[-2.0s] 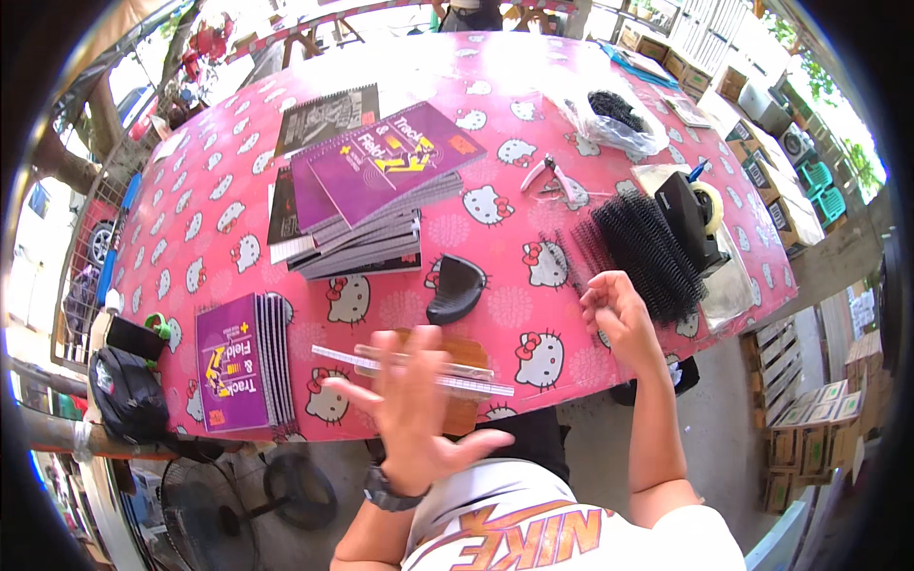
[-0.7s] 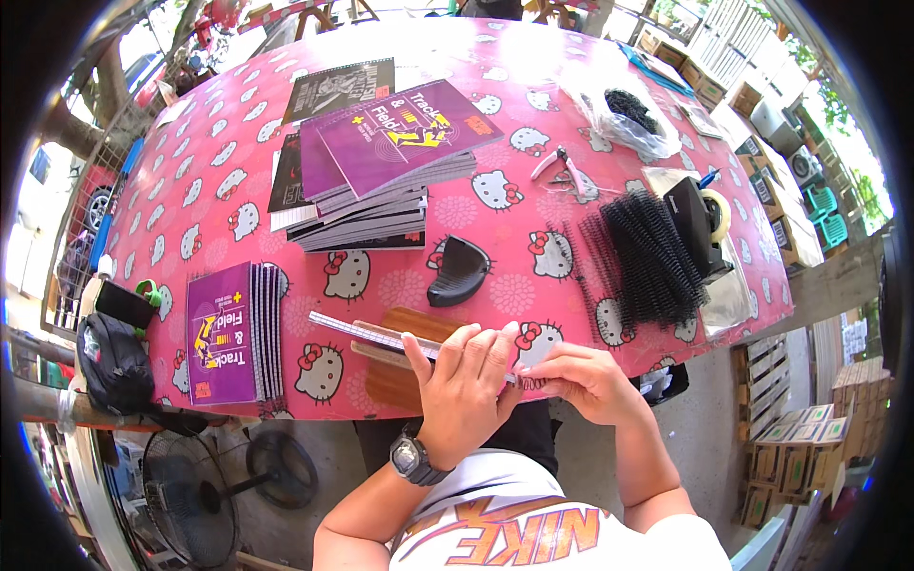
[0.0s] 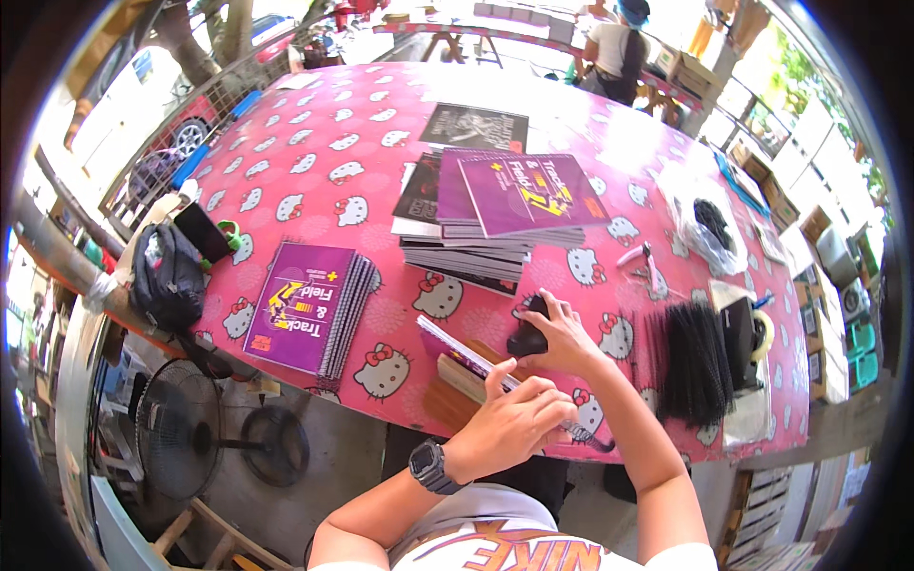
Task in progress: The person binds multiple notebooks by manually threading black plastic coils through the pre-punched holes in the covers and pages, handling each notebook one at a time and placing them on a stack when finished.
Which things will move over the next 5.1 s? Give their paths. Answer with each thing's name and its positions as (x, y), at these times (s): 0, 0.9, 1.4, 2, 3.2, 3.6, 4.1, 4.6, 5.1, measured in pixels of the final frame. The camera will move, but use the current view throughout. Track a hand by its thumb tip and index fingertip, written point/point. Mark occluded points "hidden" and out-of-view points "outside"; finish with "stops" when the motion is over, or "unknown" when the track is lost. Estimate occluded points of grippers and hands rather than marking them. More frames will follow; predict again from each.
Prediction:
purple Track & Field notebook: (483, 368) (483, 369) (489, 375) (498, 383) (484, 383) (496, 381) (554, 409) (559, 425) (380, 311)
black curved rubber pad: (530, 328) (589, 419) (563, 388) (537, 398) (495, 359) (499, 334) (540, 332) stops
black plastic spiral coil: (583, 435) (608, 466) (576, 428) (591, 433) (524, 411) (512, 397) (561, 412) (563, 381) (420, 344)
left hand: (565, 429)/(570, 415) (538, 415)/(533, 393) (530, 419)/(531, 377) (503, 399)/(501, 351) (434, 332)/(433, 303) (440, 337)/(438, 306) (498, 351)/(509, 321) (545, 380)/(543, 370) (260, 304)/(276, 301)
right hand: (525, 364)/(526, 311) (608, 452)/(571, 412) (555, 414)/(550, 383) (536, 405)/(524, 373) (519, 366)/(491, 353) (503, 340)/(491, 323) (542, 340)/(554, 313) (544, 387)/(567, 374) (669, 337)/(674, 298)

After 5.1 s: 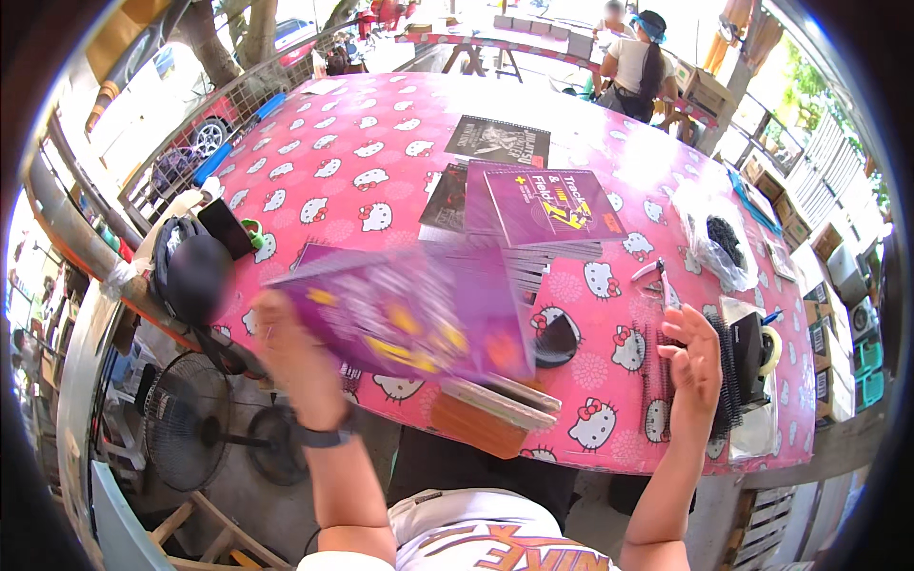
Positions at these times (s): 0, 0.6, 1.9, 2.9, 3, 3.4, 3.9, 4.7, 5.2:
purple Track & Field notebook: (407, 311) (315, 307) (320, 276) (323, 288) (322, 290) (337, 291) stops
purple Track & Field notebook: (553, 204) (553, 204) (553, 204) (553, 204) (553, 204) (553, 204) (572, 211) (475, 372) (465, 365)
black plastic spiral coil: (435, 343) (349, 315) (348, 280) (355, 300) (355, 304) (377, 304) stops
left hand: (284, 300)/(299, 299) (258, 337)/(250, 331) (253, 339)/(265, 325) (255, 341)/(267, 324) (255, 343)/(266, 327) (248, 326)/(264, 317) (258, 319)/(261, 307) (413, 364)/(406, 344) (414, 318)/(421, 311)
right hand: (679, 347)/(685, 310) (577, 373)/(577, 360) (375, 256)/(369, 261) (373, 257)/(365, 256) (374, 255)/(364, 251) (487, 352)/(479, 337) (617, 224)/(622, 225) (532, 402)/(532, 392) (642, 344)/(646, 341)

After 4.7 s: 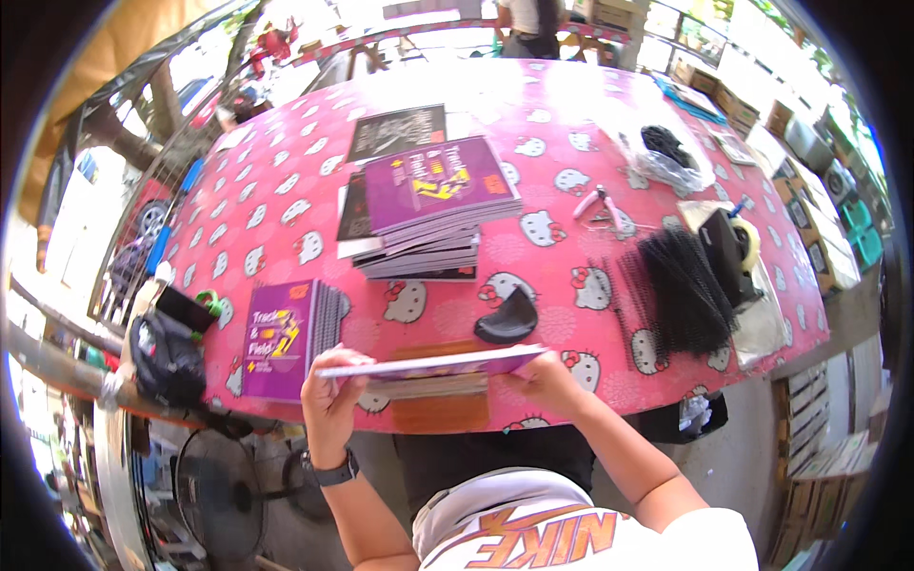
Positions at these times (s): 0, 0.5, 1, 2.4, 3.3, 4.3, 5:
purple Track & Field notebook: (433, 365) (426, 360) (427, 366) (414, 365) (421, 367) (419, 366) (413, 376)
black curved rubber pad: (507, 317) (507, 317) (507, 317) (507, 317) (514, 346) (530, 368) (509, 374)
black plastic spiral coil: hidden (614, 298) (545, 381) (548, 401) (565, 400) (564, 415) (553, 414)
left hand: (366, 379)/(352, 363) (356, 335)/(362, 325) (521, 389)/(495, 336) (509, 394)/(502, 379) (514, 404)/(508, 382) (495, 406)/(494, 382) (454, 397)/(438, 370)
right hand: (504, 374)/(500, 365) (606, 277)/(610, 273) (550, 383)/(535, 366) (520, 356)/(512, 311) (508, 370)/(526, 332) (567, 377)/(516, 362) (519, 390)/(495, 368)

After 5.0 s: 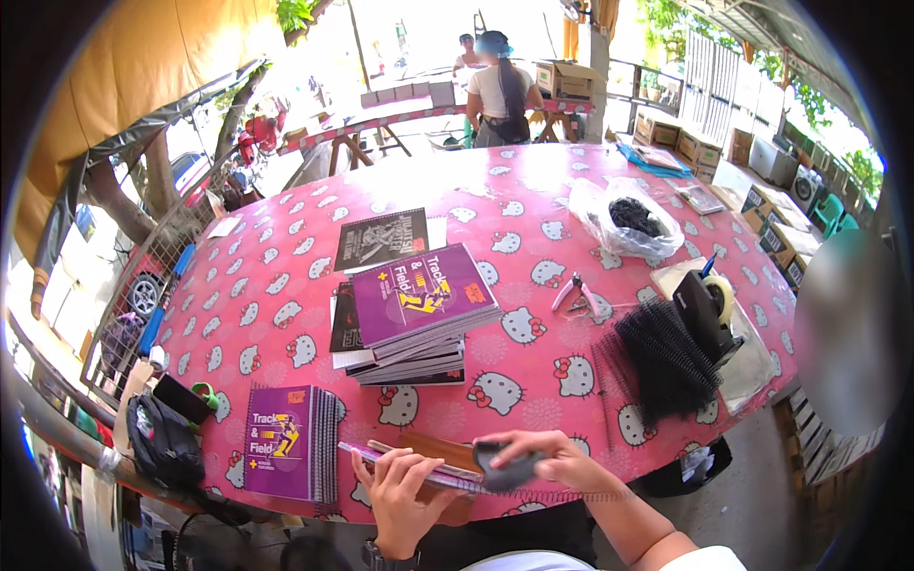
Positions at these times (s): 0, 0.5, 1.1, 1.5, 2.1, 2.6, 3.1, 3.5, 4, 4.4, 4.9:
purple Track & Field notebook: (417, 470) (418, 471) (411, 456) (432, 457) (426, 469) (443, 472) (445, 469) (452, 470) (439, 483) (435, 492) (275, 414)
black curved rubber pad: (506, 464) (496, 449) (456, 472) (461, 445) (452, 470) (426, 444) (419, 429) (434, 431) stops
black plastic spiral coil: (550, 494) (503, 499) (508, 503) (488, 482) (500, 487) (451, 469) (456, 469) (458, 468) (443, 479) (439, 486) (369, 460)
left hand: (456, 487)/(440, 464) (429, 483)/(425, 451) (438, 471)/(424, 430) (379, 443)/(366, 414) (374, 459)/(358, 437) (378, 462)/(362, 439) (386, 458)/(370, 435) (386, 455)/(380, 433) (438, 483)/(429, 472) (444, 485)/(428, 474) (276, 494)/(260, 469)
right hand: (516, 477)/(493, 460) (498, 471)/(483, 446) (483, 467)/(465, 450) (474, 475)/(454, 456) (478, 468)/(452, 462) (437, 461)/(423, 451) (417, 443)/(414, 433) (470, 442)/(466, 402) (435, 503)/(442, 479) (428, 498)/(440, 484) (320, 326)/(310, 301)

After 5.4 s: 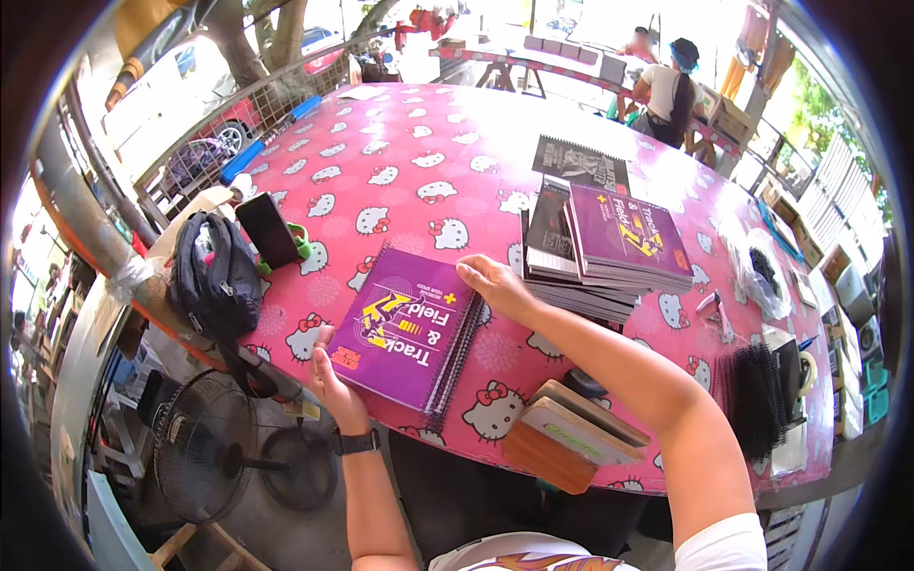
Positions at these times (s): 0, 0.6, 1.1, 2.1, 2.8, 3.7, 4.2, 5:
purple Track & Field notebook: (401, 325) (405, 337) (384, 312) (380, 315) (378, 299) (388, 302) (406, 305) (406, 305)
purple Track & Field notebook: (628, 233) (628, 233) (628, 233) (628, 233) (628, 233) (628, 233) (628, 233) (616, 212)
black plastic spiral coil: (454, 350) (460, 356) (436, 331) (430, 332) (430, 317) (435, 327) hidden hidden
stack of purple spiral-bound notebooks: (408, 338) (408, 338) (392, 318) (388, 323) (387, 309) (393, 314) (418, 317) (418, 317)
left hand: (316, 350)/(325, 332) (302, 364)/(330, 338) (306, 329)/(325, 312) (285, 347)/(321, 326) (299, 328)/(321, 305) (290, 341)/(301, 315) (574, 284)/(570, 264) (562, 238)/(543, 202)
right hand: (460, 270)/(464, 264) (469, 263)/(460, 280) (449, 251)/(438, 256) (459, 288)/(446, 267) (452, 245)/(448, 242) (493, 334)/(466, 300) outside (636, 444)/(662, 397)

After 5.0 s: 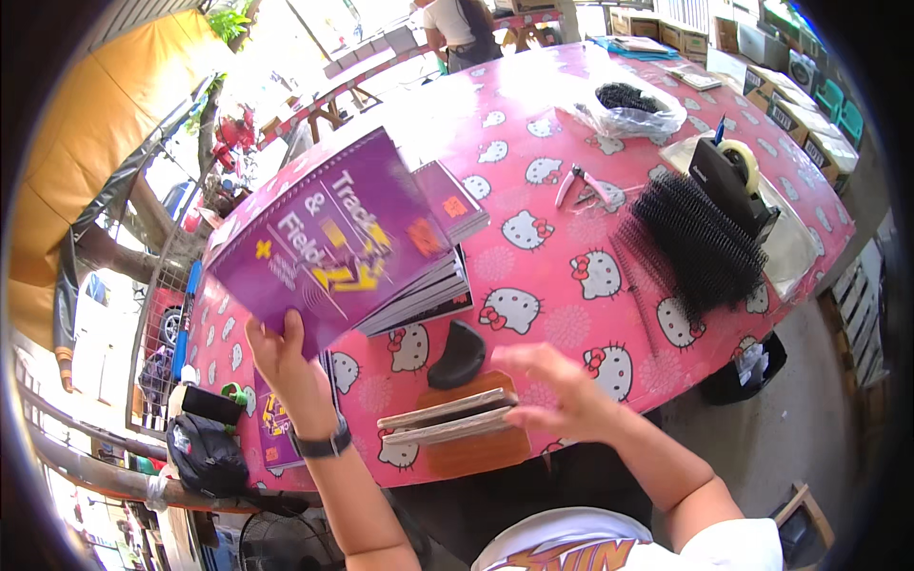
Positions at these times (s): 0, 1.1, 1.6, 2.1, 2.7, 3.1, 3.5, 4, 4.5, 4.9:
purple Track & Field notebook: (328, 243) (431, 412) (415, 424) (430, 409) (430, 407) (419, 412) (417, 408) (412, 412) (407, 415) (412, 410)
black curved rubber pad: (457, 357) (457, 357) (457, 357) (457, 357) (457, 357) (457, 357) (464, 354) (577, 344) (529, 355) (550, 354)
black plastic spiral coil: hidden (627, 259) (599, 353) (571, 395) (566, 401) (564, 421) (557, 424) (580, 425) (568, 428) (581, 432)
left hand: (294, 313)/(270, 297) (341, 414)/(337, 390) (447, 436)/(373, 399) (534, 399)/(515, 379) (533, 400)/(514, 374) (528, 425)/(524, 411) (536, 427)/(524, 415) (533, 429)/(521, 419) (525, 437)/(514, 424) (520, 433)/(511, 417)
right hand: (505, 418)/(496, 360) (617, 282)/(617, 268) (587, 357)/(572, 328) (559, 401)/(545, 383) (550, 412)/(536, 399) (551, 412)/(526, 379) (485, 379)/(461, 340) (595, 352)/(570, 332) (595, 325)/(522, 337) (623, 319)/(533, 342)

